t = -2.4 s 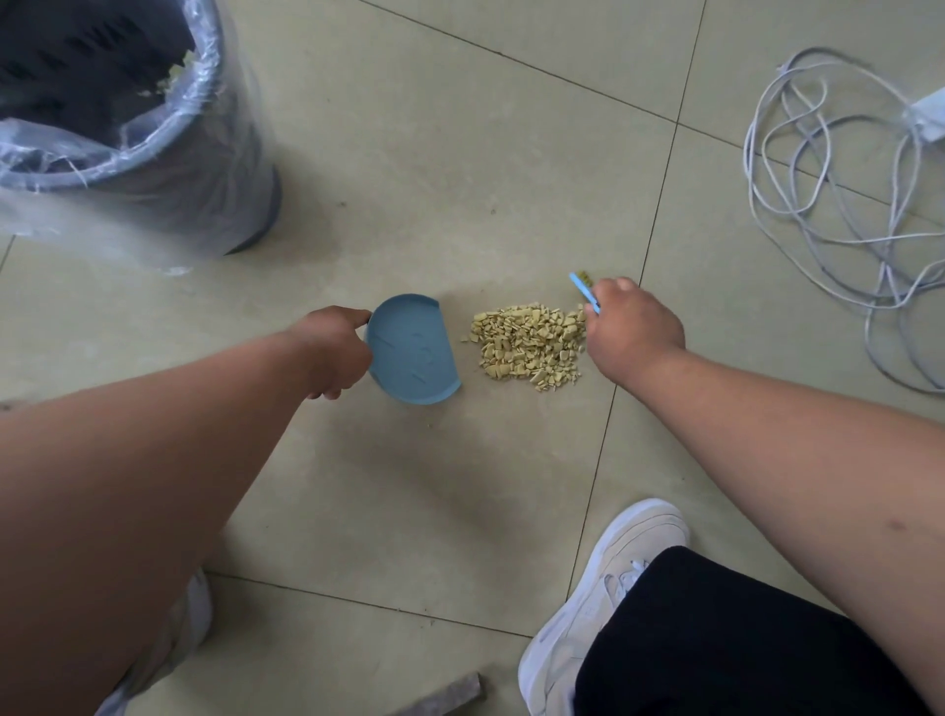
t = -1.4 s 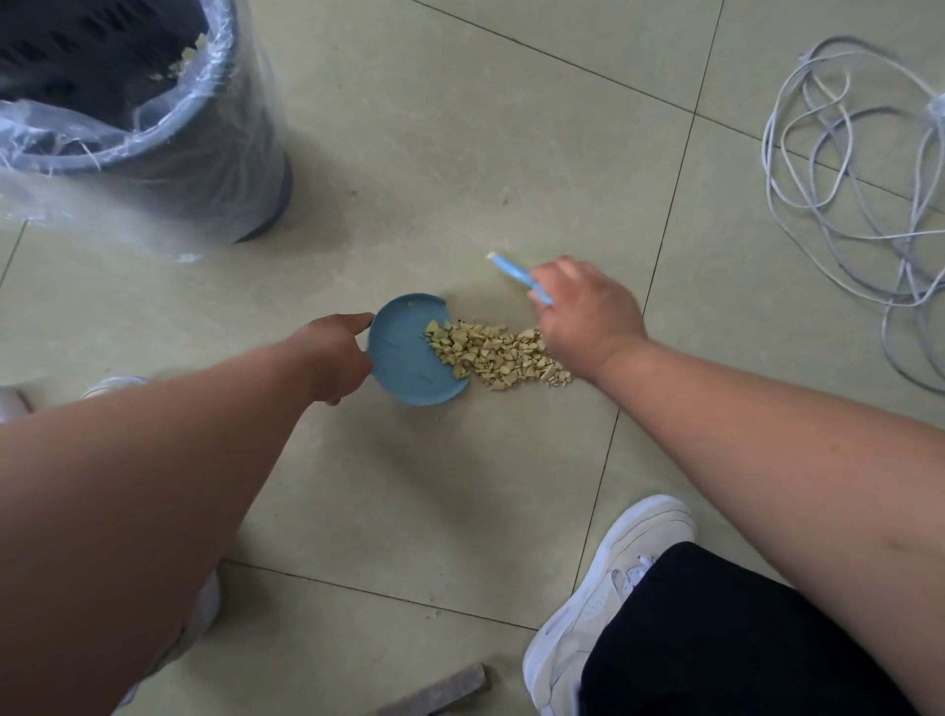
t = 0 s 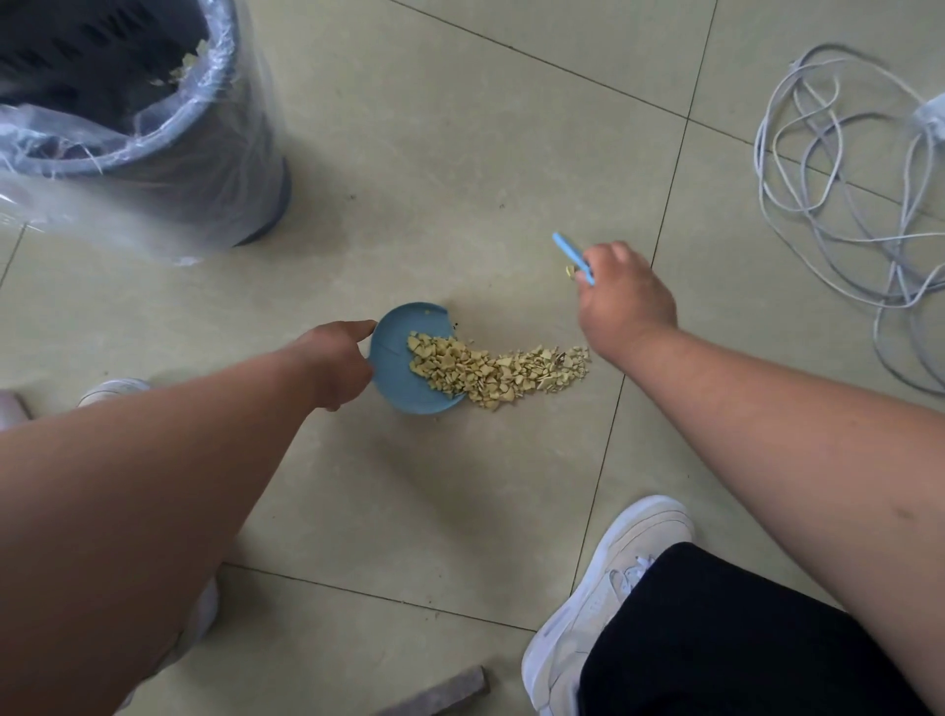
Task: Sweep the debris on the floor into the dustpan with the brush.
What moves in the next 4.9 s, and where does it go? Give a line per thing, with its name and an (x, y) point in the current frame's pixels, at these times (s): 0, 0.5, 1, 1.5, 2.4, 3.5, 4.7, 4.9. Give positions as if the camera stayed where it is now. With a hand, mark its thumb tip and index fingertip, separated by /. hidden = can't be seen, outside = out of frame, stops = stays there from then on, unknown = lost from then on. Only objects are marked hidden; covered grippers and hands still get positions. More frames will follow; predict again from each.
small blue dustpan: (415, 357) (415, 358) (417, 363) (420, 375) (420, 381) (415, 399) stops
blue hand brush with yellow bristles: (574, 260) (492, 319) (565, 274) (544, 347) (584, 347) (559, 346) (473, 370) (500, 350)
pile of pale yellow debris flakes: (487, 372) (468, 372) (484, 373) (473, 377) (460, 390) (436, 412) (424, 414) (425, 414)
left hand: (363, 364)/(373, 320) (359, 366)/(378, 322) (369, 358)/(382, 316) (365, 368)/(387, 328) (370, 375)/(389, 335) (375, 385)/(386, 344) (377, 394)/(382, 363) (372, 394)/(375, 369)
right hand: (586, 269)/(593, 263) (515, 345)/(510, 329) (575, 286)/(577, 288) (551, 376)/(558, 357) (595, 369)/(601, 353) (574, 371)/(578, 357) (494, 366)/(485, 355) (528, 343)/(516, 337)

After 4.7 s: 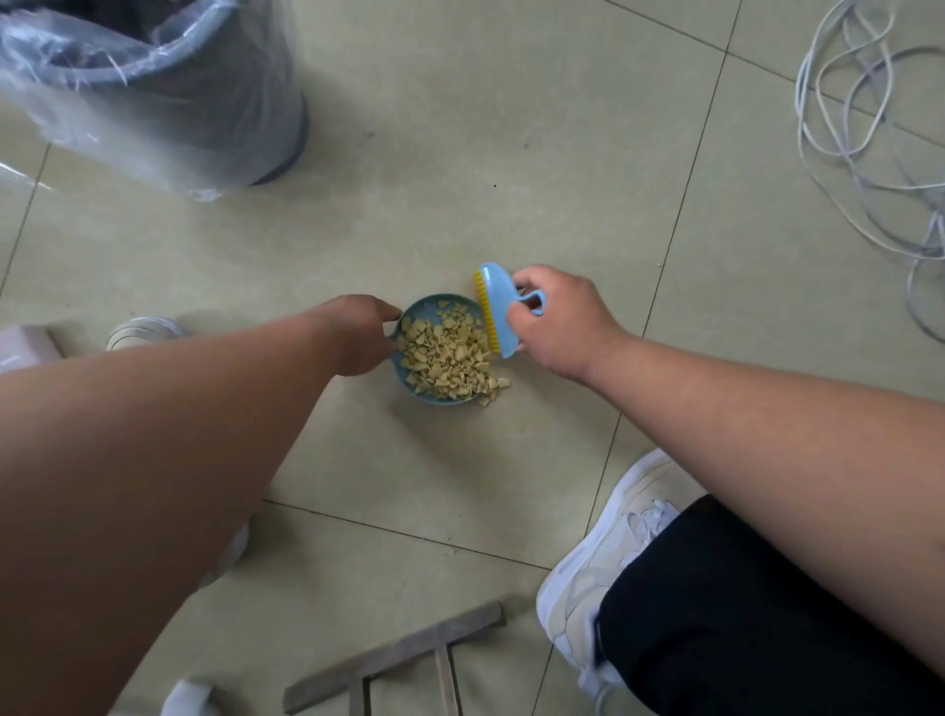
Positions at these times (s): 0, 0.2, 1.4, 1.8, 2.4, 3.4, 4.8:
small blue dustpan: (440, 348) (440, 349) (408, 350) (412, 351) (420, 343) (425, 346) (449, 276)
blue hand brush with yellow bristles: (498, 310) (525, 291) (511, 410) (501, 364) (532, 316) (460, 330) (538, 246)
pile of pale yellow debris flakes: (446, 356) (447, 357) (419, 357) (419, 354) (431, 347) (423, 351) (449, 284)
left hand: (399, 336)/(403, 306) (394, 336)/(397, 313) (343, 332)/(345, 335) (348, 331)/(350, 335) (358, 338)/(361, 341) (382, 344)/(379, 347) (396, 290)/(403, 296)
right hand: (519, 305)/(509, 295) (553, 283)/(542, 278) (521, 390)/(515, 391) (511, 353)/(505, 348) (535, 343)/(544, 332) (478, 325)/(476, 322) (577, 216)/(572, 222)

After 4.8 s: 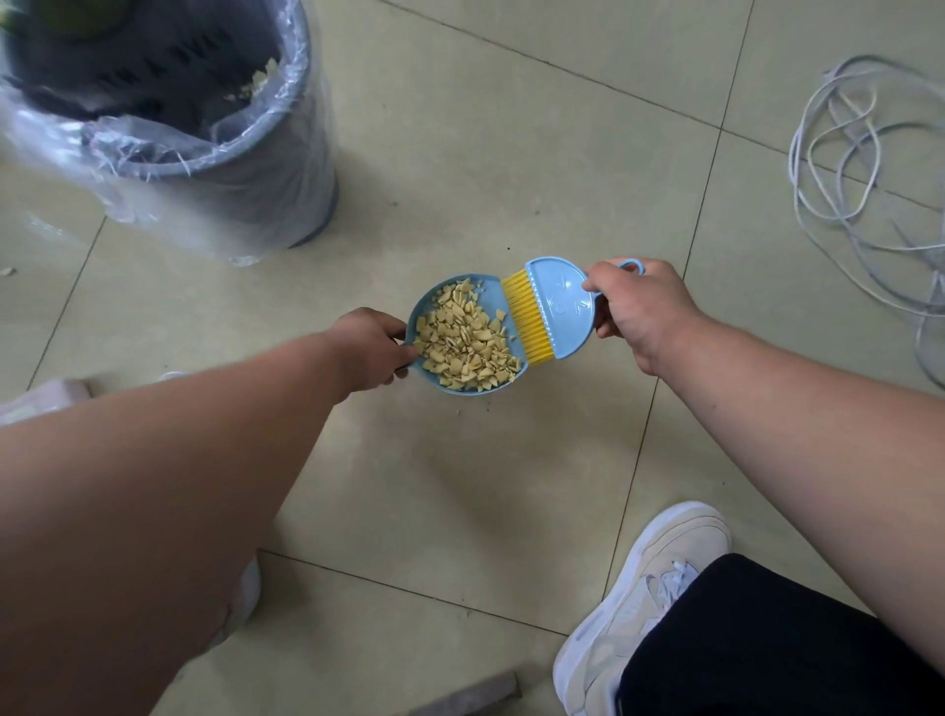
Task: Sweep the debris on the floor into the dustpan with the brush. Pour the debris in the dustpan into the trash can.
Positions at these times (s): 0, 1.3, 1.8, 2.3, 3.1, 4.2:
small blue dustpan: (465, 334) outside outside (34, 1) outside (41, 2)
blue hand brush with yellow bristles: (551, 309) outside outside outside outside outside
pile of pale yellow debris flakes: (465, 341) outside (165, 57) (218, 108) hidden hidden
left hand: (415, 347)/(421, 352) outside unknown
right hand: (588, 282)/(583, 287) outside outside outside outside outside

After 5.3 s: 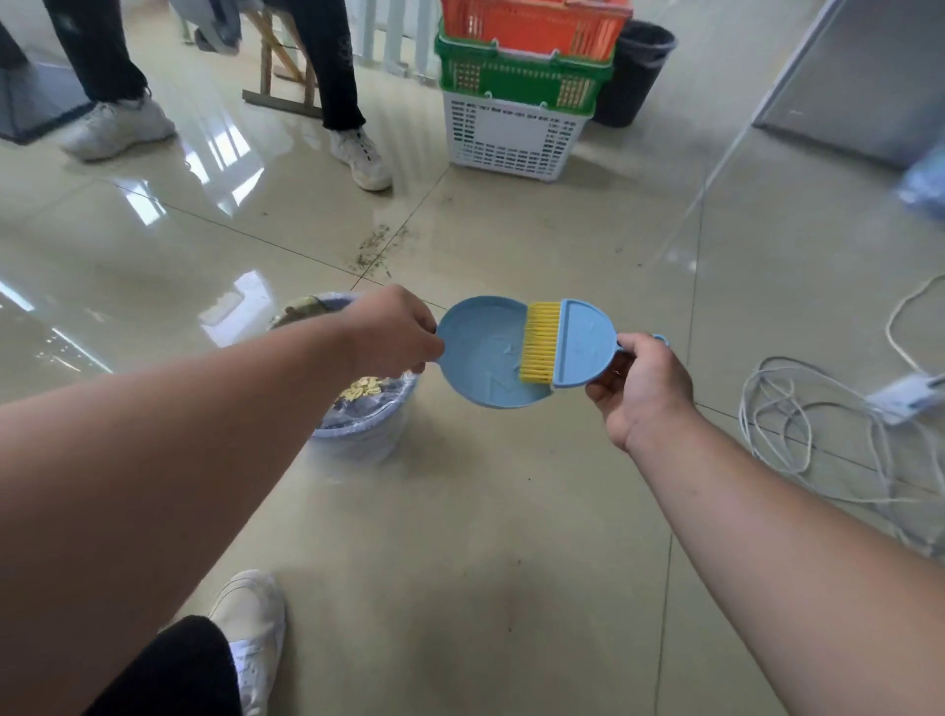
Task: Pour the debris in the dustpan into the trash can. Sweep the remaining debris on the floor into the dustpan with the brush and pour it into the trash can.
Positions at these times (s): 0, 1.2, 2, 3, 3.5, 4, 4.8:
small blue dustpan: (492, 351) (452, 504) (434, 505) (434, 543) (431, 551) (437, 546) (461, 547)
blue hand brush with yellow bristles: (569, 343) (658, 513) (563, 448) (524, 556) (517, 672) (571, 559) (647, 555)
left hand: (425, 346)/(431, 359) (413, 510)/(411, 509) (392, 506)/(393, 501) (392, 534)/(388, 548) (381, 533)/(383, 548) (396, 535)/(393, 547) (418, 535)/(416, 548)
right hand: (610, 342)/(606, 343) (679, 514)/(672, 523) (581, 446)/(579, 452) (548, 559)/(534, 547) (534, 647)/(514, 650) (600, 556)/(590, 543) (672, 564)/(654, 551)

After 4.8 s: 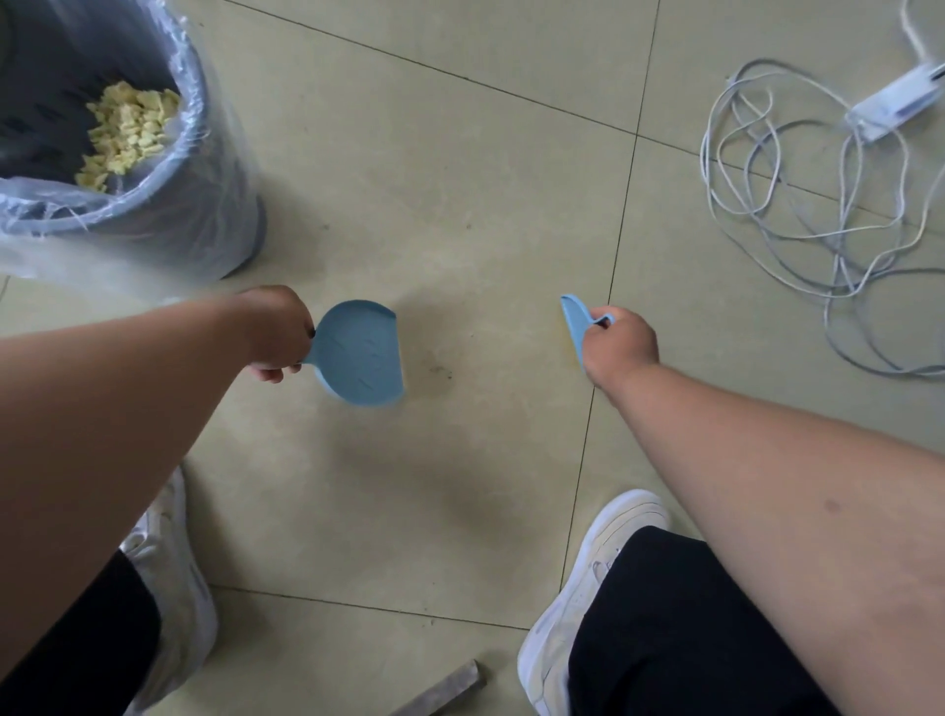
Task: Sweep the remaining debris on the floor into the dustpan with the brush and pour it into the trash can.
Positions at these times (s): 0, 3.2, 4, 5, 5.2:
small blue dustpan: (357, 353) (294, 359) (303, 345) (275, 377) (283, 380)
blue hand brush with yellow bristles: (576, 326) (325, 341) (433, 237) (393, 294) (483, 285)
left hand: (297, 347)/(300, 362) (230, 371)/(236, 377) (230, 359)/(241, 368) (183, 393)/(186, 414) (190, 392)/(195, 412)
right hand: (603, 331)/(584, 321) (334, 351)/(334, 344) (437, 261)/(439, 247) (406, 309)/(405, 301) (489, 306)/(494, 288)

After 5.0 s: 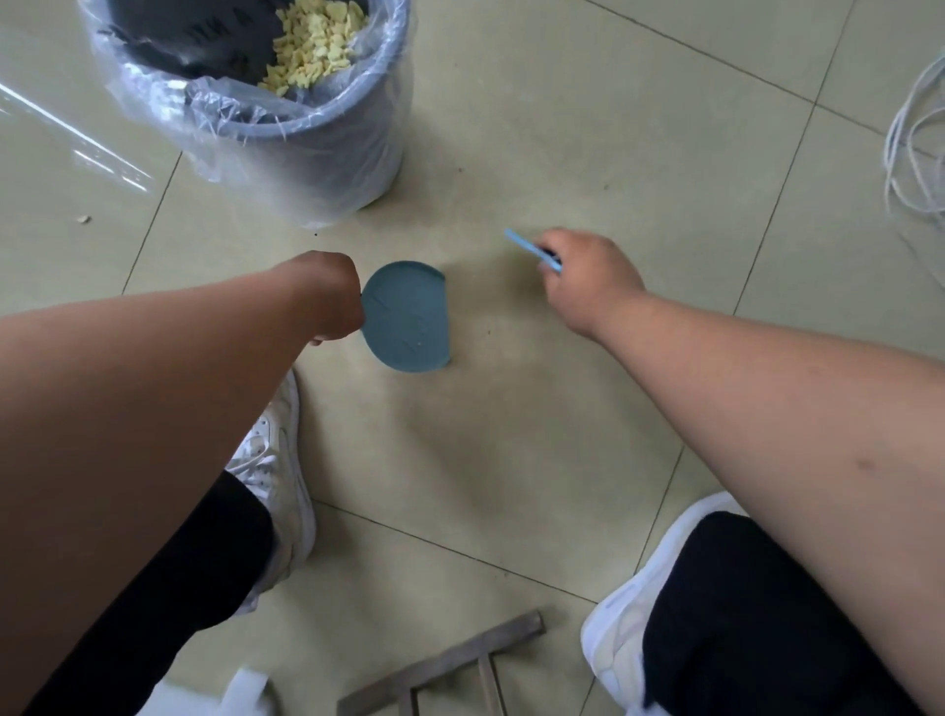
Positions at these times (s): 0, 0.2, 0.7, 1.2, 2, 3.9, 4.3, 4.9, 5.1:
small blue dustpan: (405, 316) (413, 320) (417, 323) (433, 326) (524, 320) outside outside outside outside
blue hand brush with yellow bristles: (532, 250) (621, 253) (483, 314) (634, 256) (567, 309) outside outside outside outside
left hand: (323, 318)/(323, 339) (331, 317)/(331, 338) (350, 318)/(344, 341) (361, 321)/(354, 340) (475, 314)/(468, 322) outside unknown
right hand: (544, 267)/(540, 258) (626, 276)/(631, 259) (489, 335)/(487, 304) (636, 264)/(638, 282) (573, 319)/(571, 331) outside outside outside outside

